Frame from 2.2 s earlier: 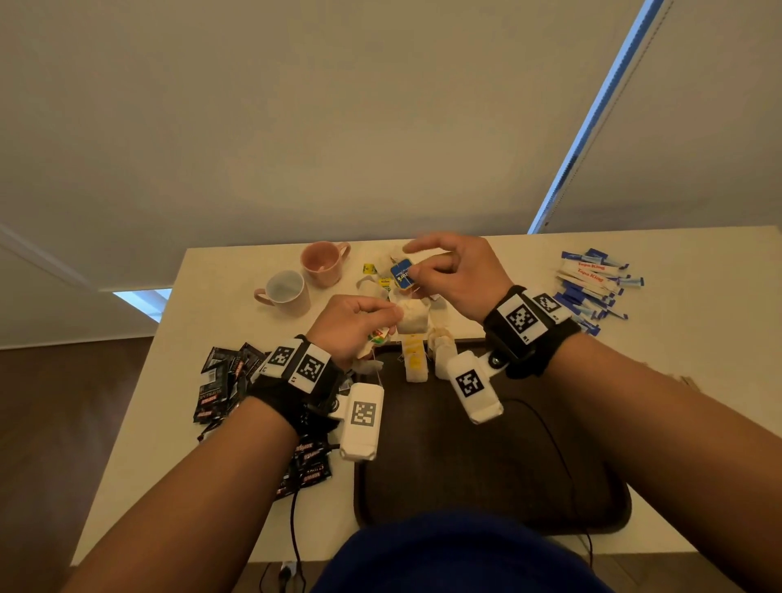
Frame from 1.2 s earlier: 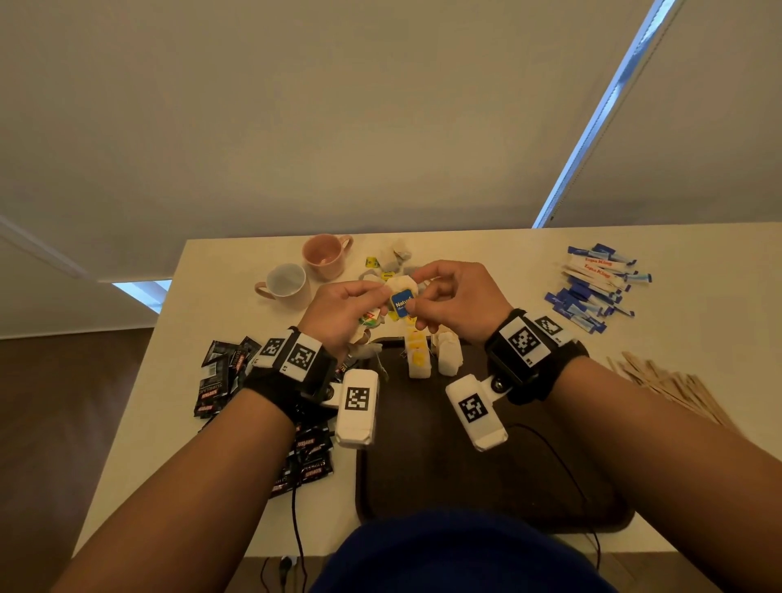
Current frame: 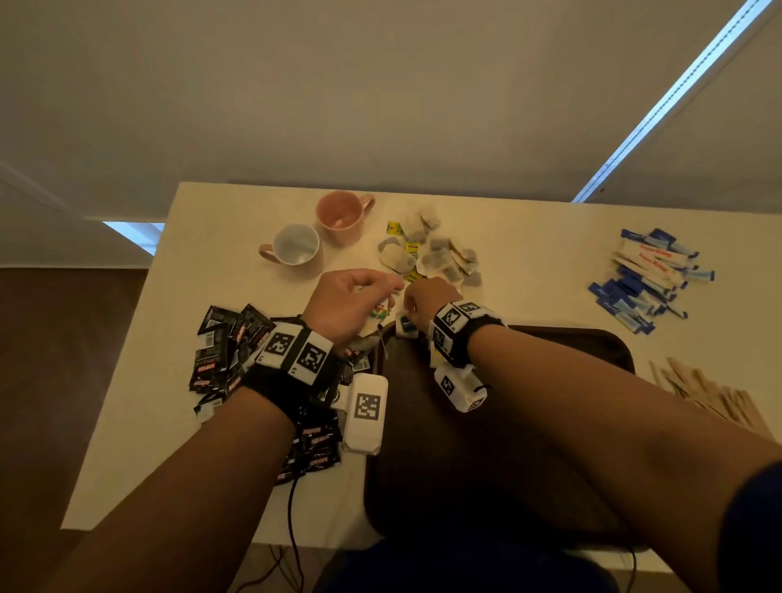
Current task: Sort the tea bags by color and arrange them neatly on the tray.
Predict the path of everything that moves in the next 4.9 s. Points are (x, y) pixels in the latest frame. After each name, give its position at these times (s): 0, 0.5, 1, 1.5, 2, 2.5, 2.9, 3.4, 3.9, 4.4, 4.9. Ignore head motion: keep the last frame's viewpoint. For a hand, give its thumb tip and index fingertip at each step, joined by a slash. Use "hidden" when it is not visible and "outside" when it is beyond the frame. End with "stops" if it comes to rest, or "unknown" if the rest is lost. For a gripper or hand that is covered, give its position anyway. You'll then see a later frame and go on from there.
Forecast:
tea bag with yellow-green tag: hidden hidden hidden (432, 292) (451, 284) (450, 301) (455, 300) (454, 287) (448, 260) (459, 249) (452, 251)
left hand: (397, 277)/(404, 286) (383, 276)/(399, 275) (393, 291)/(409, 261) (404, 279)/(416, 247) (393, 269)/(405, 269) (414, 277)/(438, 278) (444, 271)/(446, 268) (451, 265)/(454, 259) (440, 242)/(451, 252) (454, 226)/(463, 235) (439, 233)/(447, 239)
right hand: (411, 308)/(409, 311) (416, 281)/(415, 276) (414, 278)/(426, 291) (438, 296)/(443, 301) (474, 278)/(467, 263) (457, 282)/(457, 281) (461, 286)/(457, 275) (455, 271)/(456, 272) (445, 293)/(461, 282) (438, 323)/(429, 332) (455, 344)/(441, 332)

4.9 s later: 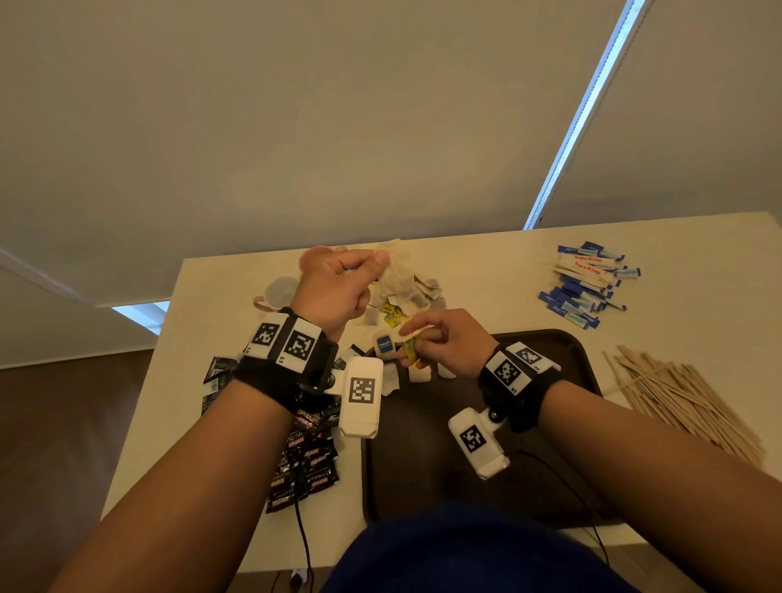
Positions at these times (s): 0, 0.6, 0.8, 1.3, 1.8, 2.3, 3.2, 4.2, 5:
tea bag with blue tag: (385, 346) (385, 346) (385, 346) (385, 346) (385, 346) (385, 346) (430, 339) (443, 351) hidden
tea bag with yellow-green tag: (396, 269) (399, 316) (399, 318) (392, 312) (394, 303) (362, 310) (377, 315) (385, 321) (370, 322)
plain white tea bag: (390, 378) (390, 378) (390, 378) (390, 378) (390, 378) (390, 378) (390, 378) (390, 378) (414, 358)
left hand: (380, 254)/(387, 258) (387, 298)/(393, 300) (389, 299)/(395, 302) (383, 293)/(394, 301) (382, 289)/(391, 306) (362, 307)/(359, 309) (379, 312)/(376, 312) (384, 319)/(384, 319) (371, 318)/(367, 320)
right hand: (415, 345)/(402, 336) (410, 267)/(403, 262) (401, 269)/(397, 256) (405, 290)/(401, 287) (402, 296)/(408, 298) (399, 316)/(389, 322) (434, 331)/(424, 319) (448, 351)/(444, 343) (414, 351)/(406, 348)

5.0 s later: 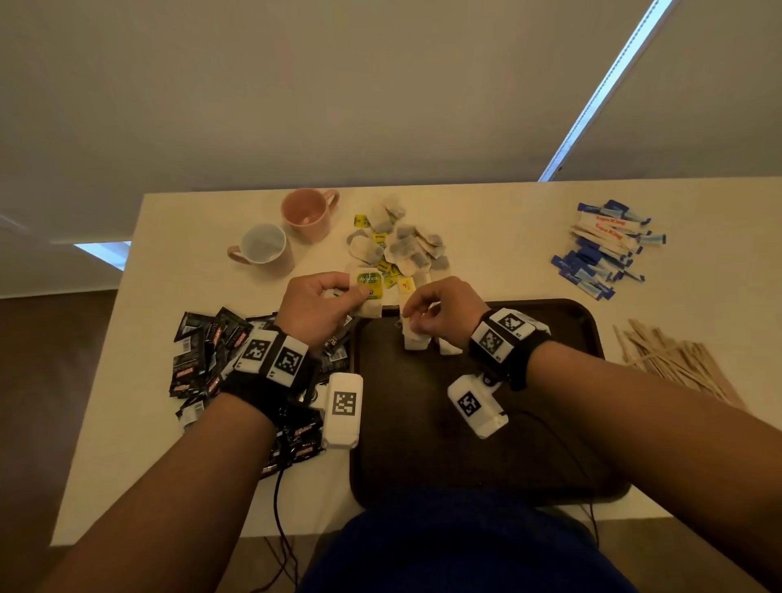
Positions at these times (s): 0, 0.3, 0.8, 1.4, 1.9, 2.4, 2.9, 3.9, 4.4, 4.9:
tea bag with yellow-green tag: (367, 292) (375, 298) (378, 309) stops
plain white tea bag: (413, 329) (444, 357) (447, 348) hidden hidden hidden hidden (460, 366) stops
tea bag with red-green tag: hidden hidden hidden hidden hidden hidden hidden (430, 324) (452, 305) (443, 296)
left hand: (367, 284)/(362, 286) (376, 291)/(372, 292) (379, 299)/(377, 299) (376, 302)/(372, 302) (348, 295)/(348, 294) (353, 300)/(355, 303) (350, 290)/(355, 292) (444, 299)/(460, 299) (429, 310)/(440, 294) (432, 306)/(424, 288)
right hand: (414, 321)/(405, 318) (451, 351)/(440, 347) (452, 326)/(443, 322) (392, 281)/(386, 281) (379, 297)/(380, 296) (381, 298)/(383, 295) (380, 282)/(379, 274) (444, 316)/(435, 306) (471, 295)/(452, 287) (464, 295)/(459, 273)

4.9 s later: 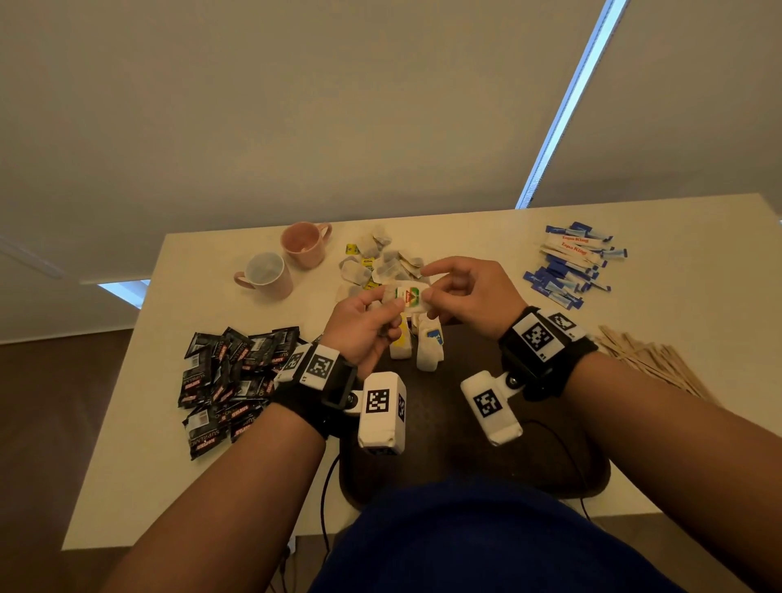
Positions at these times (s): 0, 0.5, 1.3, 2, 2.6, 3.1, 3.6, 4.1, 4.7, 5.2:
tea bag with red-green tag: (409, 297) (427, 296) (422, 276) (420, 263) (430, 282) (421, 303) (413, 298) (396, 296) (362, 299) (360, 330)
left hand: (400, 306)/(397, 294) (384, 275)/(383, 275) (413, 255)/(417, 249) (412, 241)/(414, 237) (416, 262)/(422, 254) (409, 290)/(414, 284) (400, 280)/(400, 280) (392, 287)/(390, 281) (348, 287)/(345, 283) (333, 279)/(336, 287)
right hand: (425, 293)/(421, 276) (422, 279)/(414, 275) (411, 309)/(403, 299) (424, 334)/(401, 317) (426, 281)/(421, 281) (425, 249)/(420, 238) (419, 271)/(413, 268) (400, 290)/(402, 283) (367, 289)/(365, 287) (362, 329)/(363, 326)

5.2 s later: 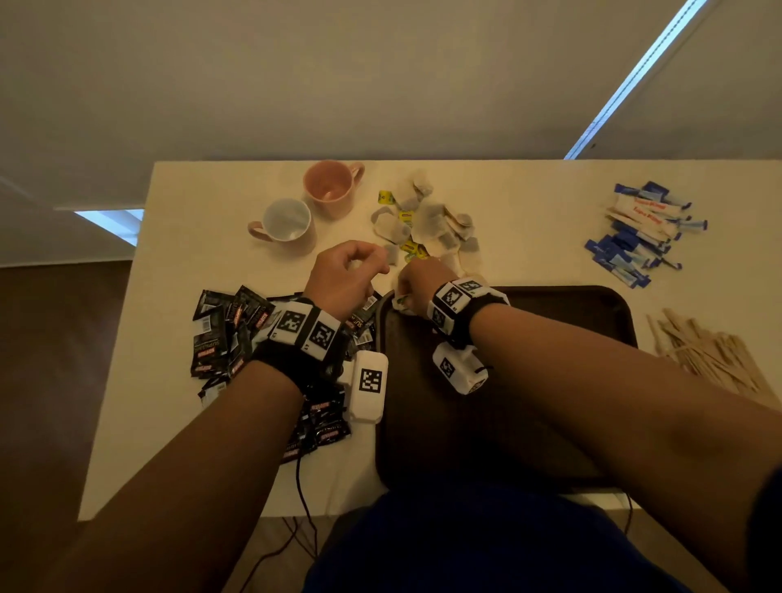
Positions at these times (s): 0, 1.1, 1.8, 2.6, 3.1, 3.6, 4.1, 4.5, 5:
tea bag with red-green tag: hidden (377, 277) (429, 291) (472, 274) (481, 271) (471, 275) (474, 254) (483, 246) (472, 235)
left hand: (383, 248)/(385, 256) (388, 292)/(390, 256) (418, 295)/(441, 260) (469, 286)/(461, 244) (474, 261)/(479, 256) (456, 243)/(463, 244) (472, 238)/(480, 225) (472, 232)/(481, 221) (460, 216)/(469, 216)
right hand: (403, 300)/(402, 296) (407, 261)/(403, 256) (437, 299)/(429, 279) (490, 273)/(487, 253) (489, 274)/(481, 263) (479, 267)/(481, 270) (477, 256)/(463, 244) (471, 248)/(464, 254) (467, 290)/(455, 296)

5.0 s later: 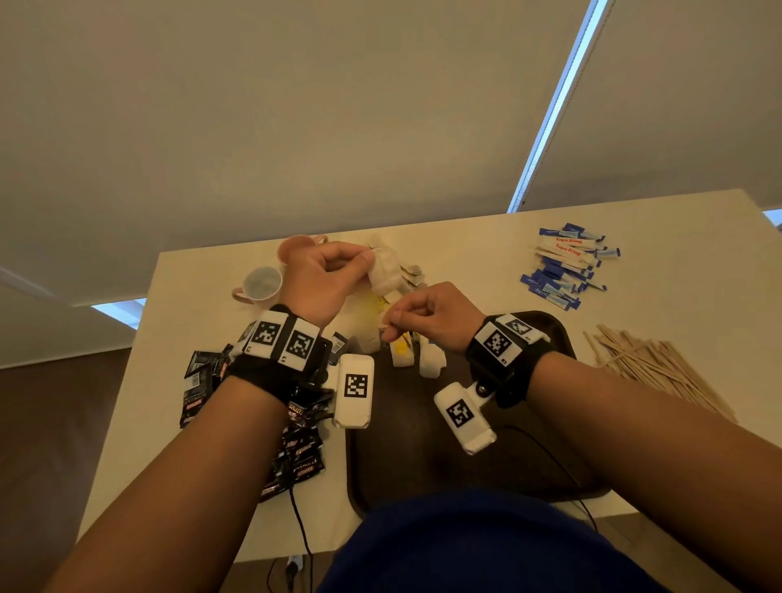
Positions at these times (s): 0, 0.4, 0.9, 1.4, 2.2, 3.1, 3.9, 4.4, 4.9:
tea bag with red-green tag: (385, 269) (392, 267) (401, 289) (408, 316) (404, 312) (386, 316) (367, 348) stops
left hand: (370, 255)/(374, 254) (378, 249)/(383, 248) (385, 265)/(391, 263) (397, 296)/(403, 296) (395, 288)/(397, 292) (381, 305)/(380, 302) (350, 311)/(351, 308) (342, 314)/(345, 312) (362, 302)/(363, 297)
right hand: (391, 313)/(386, 320) (397, 336)/(384, 337) (409, 314)/(409, 314) (414, 288)/(411, 280) (403, 267)/(398, 273) (390, 311)/(391, 308) (374, 347)/(372, 341) (373, 340)/(373, 340) (383, 328)/(386, 328)

